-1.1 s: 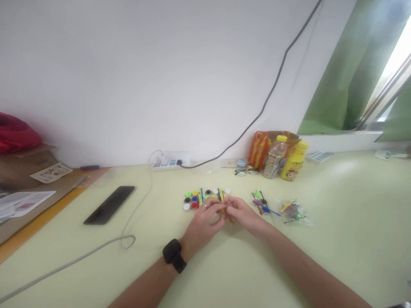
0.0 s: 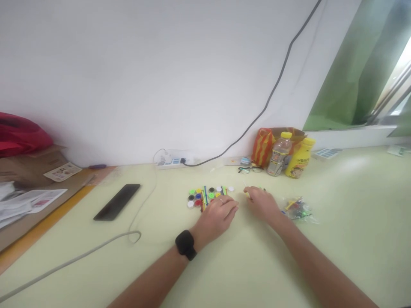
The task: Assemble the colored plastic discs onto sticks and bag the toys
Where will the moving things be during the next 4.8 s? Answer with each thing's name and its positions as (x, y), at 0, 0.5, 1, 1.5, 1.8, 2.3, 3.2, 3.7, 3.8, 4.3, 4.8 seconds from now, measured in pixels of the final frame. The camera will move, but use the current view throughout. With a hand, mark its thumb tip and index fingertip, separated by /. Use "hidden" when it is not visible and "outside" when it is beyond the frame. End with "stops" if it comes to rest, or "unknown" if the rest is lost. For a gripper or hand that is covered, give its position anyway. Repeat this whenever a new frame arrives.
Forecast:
yellow plastic disc: hidden (243, 190) (236, 188) (231, 187) stops
black plastic stick: (267, 195) (267, 195) (267, 195) (267, 195) (267, 195) (267, 195) (267, 195) (267, 195) (267, 195) (267, 195) (256, 198)
black plastic disc: (268, 198) (268, 198) (268, 198) (268, 198) (268, 198) (268, 198) (268, 198) (268, 198) (268, 198) (268, 198) (255, 199)
left hand: (235, 209)/(241, 207) (241, 192)/(245, 191) (236, 192)/(239, 188) (231, 202)/(235, 192) (236, 205)/(238, 206) (233, 204)/(236, 203) (213, 202)/(214, 188) (199, 199)/(203, 189) (197, 199)/(200, 188) (204, 201)/(205, 186) (235, 213)/(234, 206)
right hand: (252, 198)/(245, 194) (251, 194)/(249, 191) (248, 194)/(246, 193) (246, 193)/(244, 191) (240, 197)/(232, 188) (235, 199)/(227, 188) (229, 202)/(224, 188) (205, 203)/(201, 189) (206, 202)/(202, 188) (232, 193)/(228, 182) (266, 196)/(272, 199)

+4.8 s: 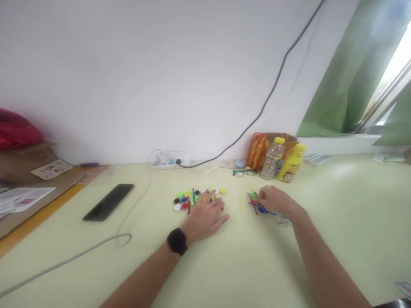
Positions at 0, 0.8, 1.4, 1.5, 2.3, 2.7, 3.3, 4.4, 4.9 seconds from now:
black plastic stick: (249, 202) (226, 208) (237, 209) (235, 206) (233, 200) stops
black plastic disc: (248, 203) (225, 204) (223, 211) (222, 211) (218, 200) (216, 194) stops
green plastic stick: hidden hidden hidden hidden hidden hidden hidden (242, 191) (227, 202)
green plastic disc: (254, 196) hidden hidden hidden hidden hidden hidden hidden (224, 203)
left hand: (228, 217)/(228, 210) (224, 209)/(230, 201) (224, 213)/(224, 214) (224, 211)/(224, 213) (222, 211)/(224, 203) (227, 218)/(232, 211) (226, 214)/(229, 205) (223, 211)/(227, 198) (223, 209)/(228, 202)
right hand: (259, 201)/(264, 203) (229, 207)/(226, 203) (230, 202)/(230, 193) (229, 202)/(231, 189) (246, 191)/(244, 191) (249, 192)/(247, 187) (240, 195)/(236, 190) (239, 192)/(242, 192) (229, 203)/(225, 198)

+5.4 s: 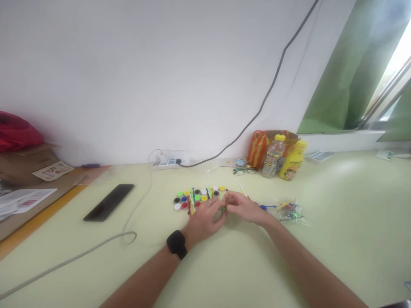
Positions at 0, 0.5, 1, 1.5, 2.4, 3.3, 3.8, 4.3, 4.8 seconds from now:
green plastic stick: (225, 204) (247, 182) hidden hidden (231, 193) stops
green plastic disc: (223, 208) (223, 201) (223, 194) stops
red plastic stick: hidden hidden hidden hidden (253, 190) (224, 202) (227, 200) (230, 192) hidden
left hand: (224, 212)/(227, 211) (227, 215)/(226, 216) (226, 215)/(229, 199) (223, 213)/(227, 201) (224, 211)/(226, 214) (220, 205)/(226, 198) (222, 208)/(229, 207) (224, 212)/(223, 215) (222, 209)/(224, 203)
right hand: (228, 209)/(227, 207) (245, 189)/(241, 180) (238, 193)/(237, 183) (248, 194)/(245, 191) (256, 199)/(255, 198) (225, 199)/(221, 194) (226, 204)/(226, 201) (230, 196)/(226, 192) (240, 190)/(235, 190)

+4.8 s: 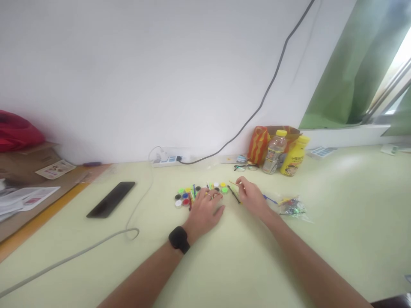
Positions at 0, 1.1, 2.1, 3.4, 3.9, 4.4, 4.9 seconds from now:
yellow plastic stick: (242, 196) (242, 196) (242, 196) (238, 199) (235, 203) (234, 201) (232, 200)
blue plastic stick: (269, 199) (239, 193) (238, 183) (238, 197) (232, 195) stops
blue plastic disc: hidden (238, 194) (225, 206) hidden (227, 198) stops
left hand: (222, 206)/(225, 199) (224, 203)/(228, 191) (226, 210)/(225, 211) (228, 215)/(236, 207) (235, 226)/(240, 216) (242, 231)/(247, 211) (249, 243)/(235, 246)
right hand: (240, 187)/(235, 186) (237, 190)/(240, 192) (240, 190)/(234, 186) (237, 193)/(234, 192) (235, 192)/(229, 192) (238, 191)/(230, 189) (289, 198)/(293, 192)

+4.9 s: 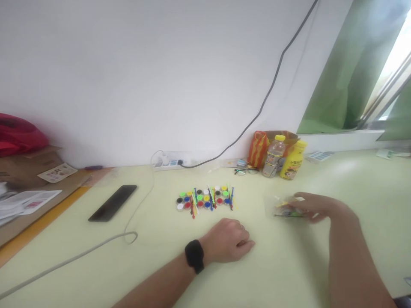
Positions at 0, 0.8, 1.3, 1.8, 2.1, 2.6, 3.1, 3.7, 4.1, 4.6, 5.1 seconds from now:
clear plastic bag: (286, 207) (276, 177) (283, 169) hidden hidden hidden hidden hidden hidden hidden hidden
yellow plastic stick: hidden hidden hidden hidden hidden hidden (266, 181) (252, 181) (245, 190) (247, 188) (250, 190)
yellow plastic disc: hidden hidden hidden hidden hidden hidden hidden (252, 180) (246, 186) (245, 187) (242, 189)
black plastic stick: hidden (272, 194) (264, 204) stops
black plastic disc: hidden (272, 191) (267, 199) stops
left hand: (251, 245)/(237, 248) (249, 243)/(236, 246) (248, 243)/(236, 246) (249, 244)/(235, 247) (248, 244)/(235, 246) (247, 243)/(235, 246) (247, 233)/(239, 239) (247, 179)/(247, 169) (250, 187)/(251, 185) (245, 191)/(247, 190) (245, 196)/(245, 198)
right hand: (289, 200)/(293, 195) (290, 168)/(287, 167) (303, 167)/(297, 163) (230, 153)/(228, 144) (243, 179)/(243, 171) (260, 187)/(257, 187) (265, 182)/(263, 181) (252, 177)/(253, 180) (246, 184)/(243, 185) (249, 190)/(244, 188) (257, 189)/(251, 183)

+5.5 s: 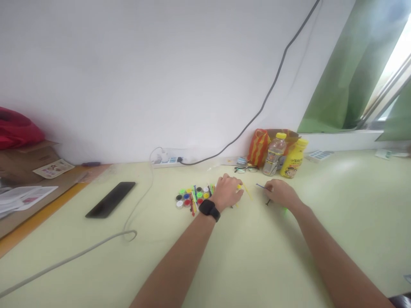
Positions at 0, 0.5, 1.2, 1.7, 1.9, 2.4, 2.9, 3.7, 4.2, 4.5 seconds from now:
blue plastic stick: (263, 187) (255, 178) (255, 179) (259, 191) stops
blue plastic disc: hidden (252, 179) (245, 185) stops
black plastic stick: (268, 202) (268, 202) (268, 202) (268, 202) (268, 202) (264, 190) (253, 183) (258, 190) stops
black plastic disc: (268, 197) (268, 197) (268, 197) (268, 197) (268, 197) (267, 193) (251, 182) (242, 189) (238, 192) hidden
red stick with disc: (287, 194) (287, 194) (287, 194) (287, 194) (287, 194) (287, 194) (287, 194) (287, 194) (290, 191) (283, 175)
left hand: (243, 190)/(243, 186) (254, 184)/(259, 174) (252, 189)/(251, 190) (251, 201)/(250, 198) (249, 202)/(250, 193) (249, 200)/(250, 190) (252, 186)/(256, 183) (245, 197)/(242, 190) (242, 194)/(242, 191) (247, 193)/(244, 189)
right hand: (267, 189)/(267, 189) (253, 176)/(252, 177) (255, 185)/(249, 182) (260, 190)/(257, 188) (269, 189)/(262, 190) (270, 195)/(267, 195) (253, 184)/(253, 184) (277, 189)/(280, 188) (281, 187)/(281, 190) (271, 177)/(271, 182)

